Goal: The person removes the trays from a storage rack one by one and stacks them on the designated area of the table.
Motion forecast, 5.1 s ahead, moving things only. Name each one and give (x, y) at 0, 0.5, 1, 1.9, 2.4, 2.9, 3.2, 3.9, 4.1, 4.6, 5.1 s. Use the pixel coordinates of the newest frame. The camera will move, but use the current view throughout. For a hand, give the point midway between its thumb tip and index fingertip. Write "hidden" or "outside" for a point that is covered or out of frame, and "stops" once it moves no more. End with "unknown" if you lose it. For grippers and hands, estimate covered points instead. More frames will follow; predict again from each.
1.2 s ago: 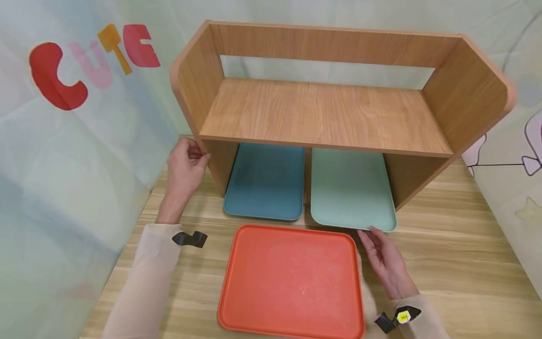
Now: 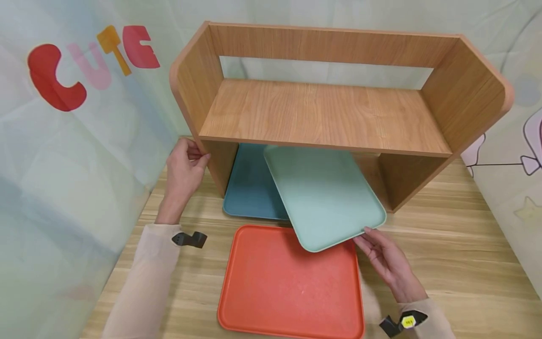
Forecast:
mint green tray: (323, 192) (309, 202) (298, 220) (291, 256) (292, 272) (294, 278) stops
right hand: (354, 228) (351, 231) (346, 239) (345, 250) (346, 256) (346, 257) (346, 258) (347, 261) stops

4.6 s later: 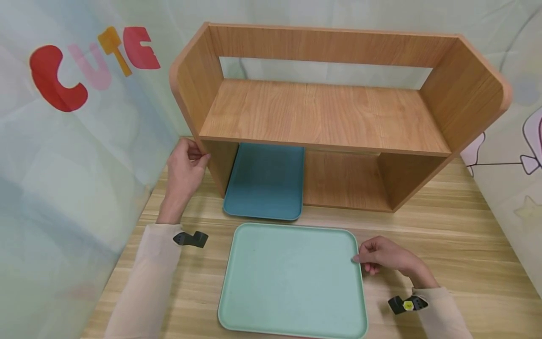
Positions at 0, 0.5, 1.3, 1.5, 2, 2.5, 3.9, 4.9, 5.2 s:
right hand: (349, 261) (349, 262) (344, 225) (341, 220) (326, 213) (312, 210) (291, 205) stops

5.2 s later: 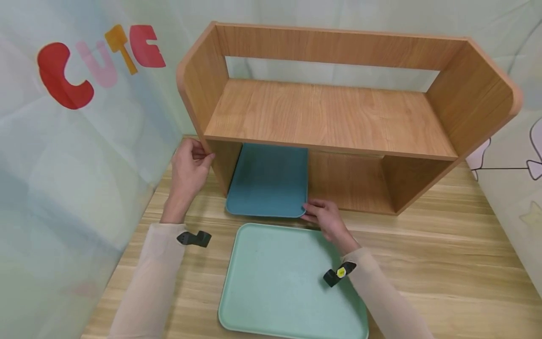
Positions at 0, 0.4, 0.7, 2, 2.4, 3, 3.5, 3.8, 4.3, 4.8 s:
teal blue tray: (270, 175) (277, 178) (284, 184) (289, 222) (289, 242) (291, 264) (296, 277) stops
right hand: (294, 202) (307, 205) (317, 208) (337, 219) (337, 222) (334, 224) (333, 228) stops

